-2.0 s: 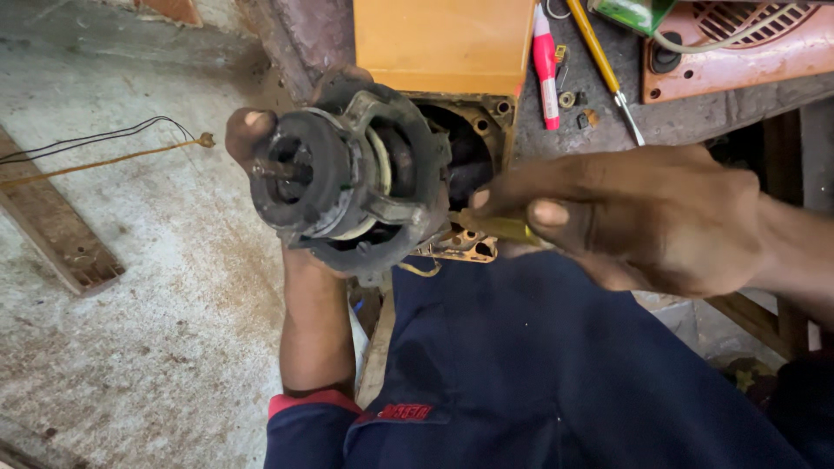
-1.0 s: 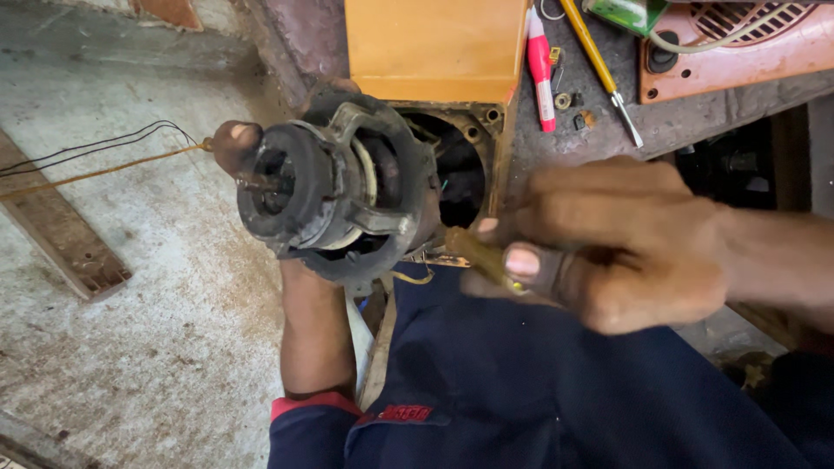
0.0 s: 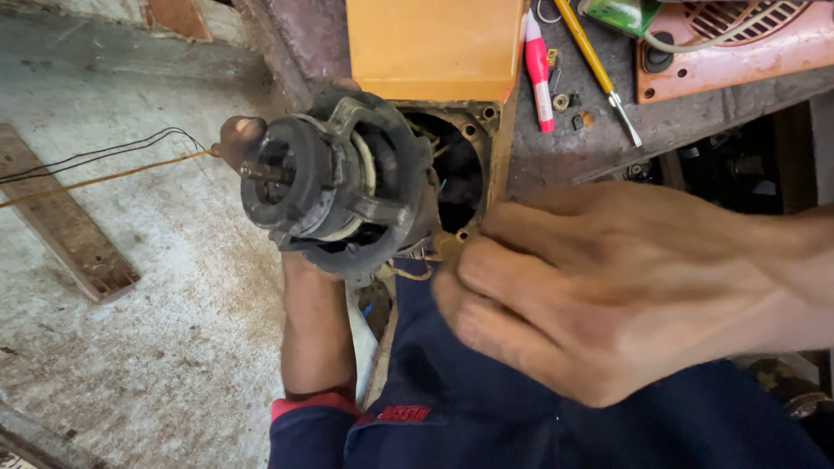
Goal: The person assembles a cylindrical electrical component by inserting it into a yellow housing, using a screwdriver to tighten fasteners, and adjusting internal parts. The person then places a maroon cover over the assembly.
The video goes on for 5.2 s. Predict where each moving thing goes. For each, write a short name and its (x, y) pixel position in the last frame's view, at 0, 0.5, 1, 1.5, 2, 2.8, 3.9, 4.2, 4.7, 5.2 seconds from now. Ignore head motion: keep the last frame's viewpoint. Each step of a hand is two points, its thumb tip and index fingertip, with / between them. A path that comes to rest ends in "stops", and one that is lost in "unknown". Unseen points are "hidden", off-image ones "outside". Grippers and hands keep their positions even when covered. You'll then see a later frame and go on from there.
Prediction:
small translucent yellow screwdriver: (450, 248) (460, 229) (470, 212) (456, 211) (454, 219) (453, 217) (466, 204) (459, 207) (456, 212) (586, 174)
right hand: (489, 315)/(464, 270) (460, 287)/(483, 250) (576, 274)/(504, 219) (550, 273)/(484, 219) (542, 286)/(479, 231) (542, 293)/(488, 235) (522, 263)/(498, 213) (516, 271)/(499, 218) (513, 277)/(504, 233) (618, 237)/(621, 191)

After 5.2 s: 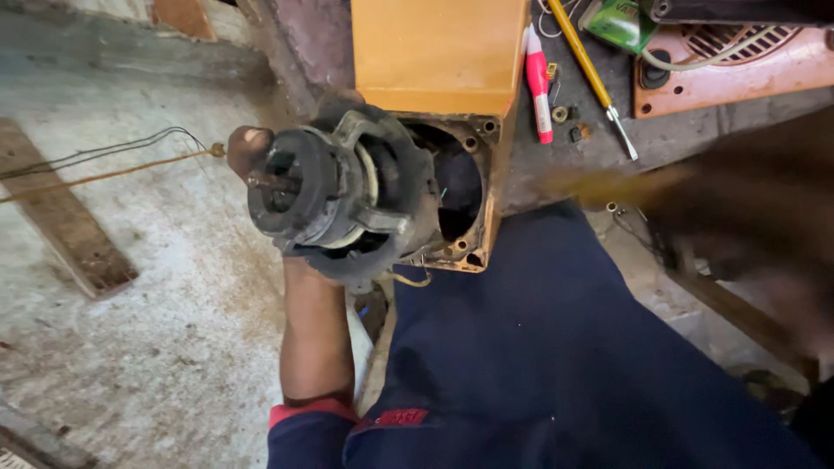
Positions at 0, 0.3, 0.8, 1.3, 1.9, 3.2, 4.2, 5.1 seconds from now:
cylindrical electric motor: (347, 193) (350, 196) (375, 186) (372, 190) (334, 187) (364, 133) (393, 164) (411, 174)
small translucent yellow screwdriver: (593, 188) (627, 129) (602, 91) (586, 91) stops
left hand: (253, 150)/(338, 122) (246, 167)/(334, 112) (317, 239)/(312, 107) (381, 269)/(280, 125) (391, 249)/(281, 116) (370, 238)/(349, 194) (387, 239)/(364, 204) (374, 219)/(355, 188)
right hand: (620, 250)/(624, 206) (640, 163)/(664, 140) (591, 158)/(605, 139) (444, 282)/(482, 238) (371, 281)/(252, 113) (420, 218)/outside (409, 261)/(396, 77) (425, 269)/(443, 93)

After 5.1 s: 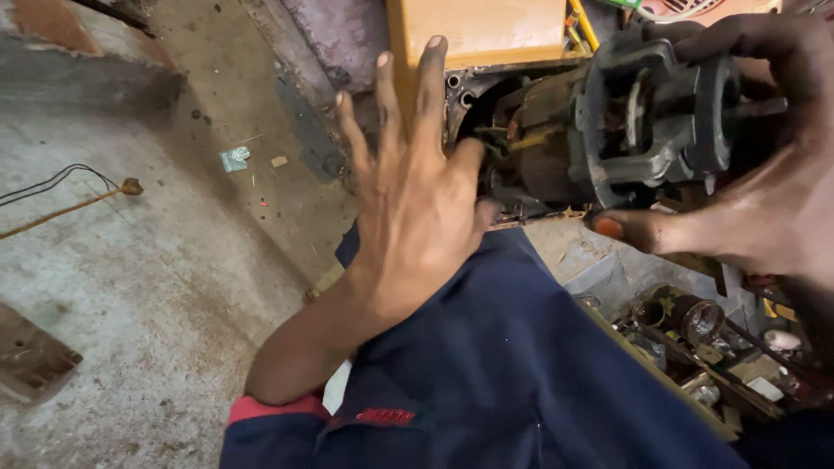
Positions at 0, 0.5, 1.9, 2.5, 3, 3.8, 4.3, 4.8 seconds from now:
cylindrical electric motor: (610, 133) (612, 138) (601, 147) (579, 143) (566, 162) (569, 176) (576, 197) (567, 191)
left hand: (480, 202)/(461, 172) (484, 210)/(470, 191) (483, 207)/(474, 140) (494, 220)/(449, 125) (491, 215)/(434, 100) (501, 218)/(464, 57) (483, 197)/(482, 97) (490, 196)/(466, 62)
right hand: (613, 226)/(702, 41) (617, 231)/(710, 60) (577, 237)/(674, 71) (550, 228)/(658, 91) (550, 249)/(631, 129) (576, 262)/(624, 173) (630, 238)/(644, 165) (617, 245)/(633, 164)

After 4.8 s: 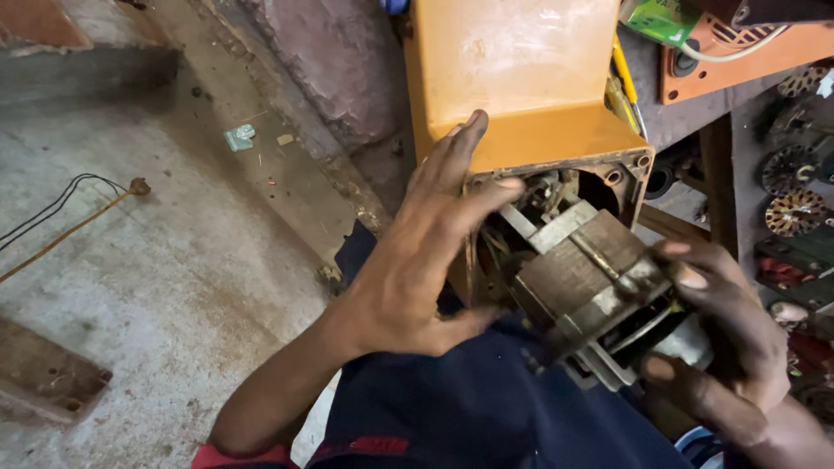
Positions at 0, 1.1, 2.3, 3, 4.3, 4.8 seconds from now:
cylindrical electric motor: (599, 289) (603, 278) (634, 280) (608, 284) (604, 291) (603, 296)
carbon brush with spring and brass clip: hidden hidden (638, 65) hidden (667, 136) (683, 163)
left hand: (514, 310)/(505, 186) (521, 296)/(517, 199) (556, 227)/(547, 204) (515, 224)/(521, 204) (539, 238)/(530, 229) (521, 212)/(521, 175)
right hand: (647, 360)/(685, 290) (674, 329)/(689, 261) (709, 145)/(728, 123) (626, 100)/(604, 69) (708, 147)/(697, 124) (744, 167)/(720, 144)

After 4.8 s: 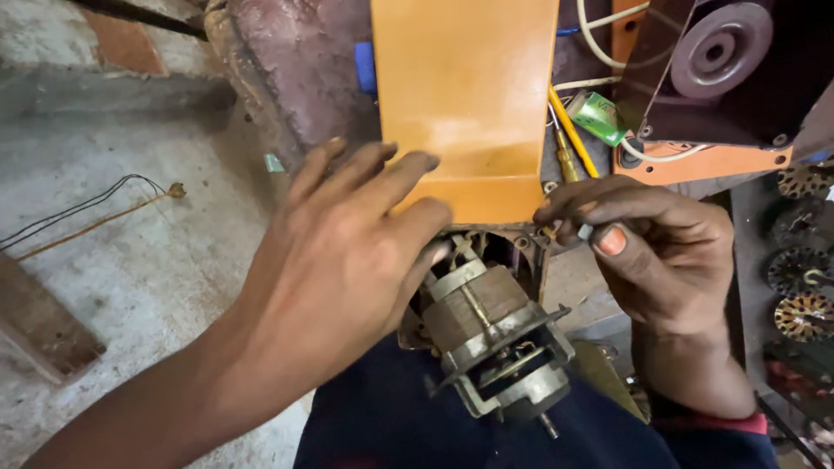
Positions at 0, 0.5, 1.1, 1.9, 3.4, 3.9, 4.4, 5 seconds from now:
cylindrical electric motor: (485, 332) (481, 333) (471, 309) (474, 308) (452, 308) (452, 311) (456, 314) (468, 316)
carbon brush with spring and brass clip: (566, 231) (539, 258) (476, 251) (489, 248) (473, 244) (483, 245) (462, 247) (461, 245)
left hand: (430, 251)/(431, 220) (430, 296)/(421, 236) (453, 322)/(443, 249) (456, 321)/(447, 246) (431, 266)/(427, 249) (435, 263)/(424, 253) (436, 267)/(429, 253) (417, 295)/(432, 247)
right hand: (608, 241)/(593, 219) (551, 234)/(532, 214) (491, 249)/(470, 238) (509, 253)/(484, 244) (495, 239)/(470, 227) (499, 246)/(482, 236) (479, 247)/(465, 231) (486, 240)/(475, 233)

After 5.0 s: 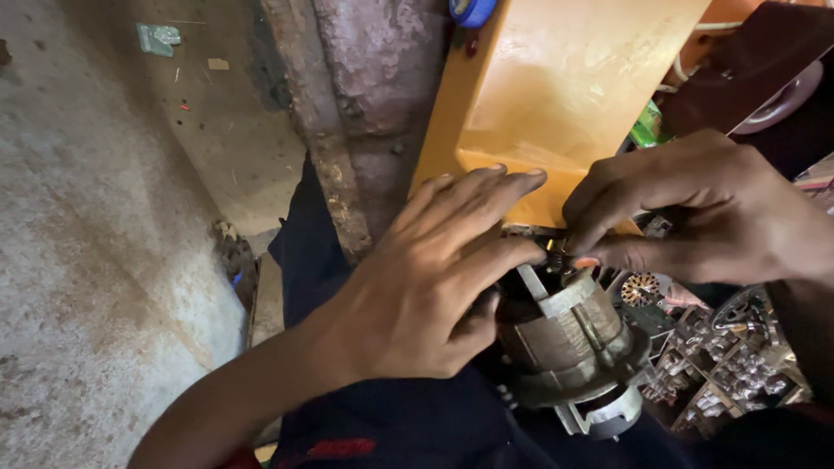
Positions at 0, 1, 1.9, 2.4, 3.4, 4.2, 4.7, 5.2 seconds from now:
cylindrical electric motor: (571, 341) (568, 340) (568, 340) (567, 339) (565, 336) (564, 331) stops
carbon brush with spring and brass clip: (558, 254) (556, 259) (553, 268) (565, 271) (552, 260) (547, 256) (551, 256) (544, 256)
left hand: (486, 302)/(527, 253) (517, 295)/(525, 257) (516, 295)/(522, 262) (516, 296)/(521, 261) (519, 292)/(522, 254) (518, 285)/(522, 251) stops
right hand: (606, 259)/(585, 246) (599, 255)/(572, 248) (616, 263)/(575, 265) (601, 261)/(559, 263) (582, 259)/(542, 245) (579, 250)/(555, 243) (564, 250)/(540, 249) (567, 244)/(541, 241)

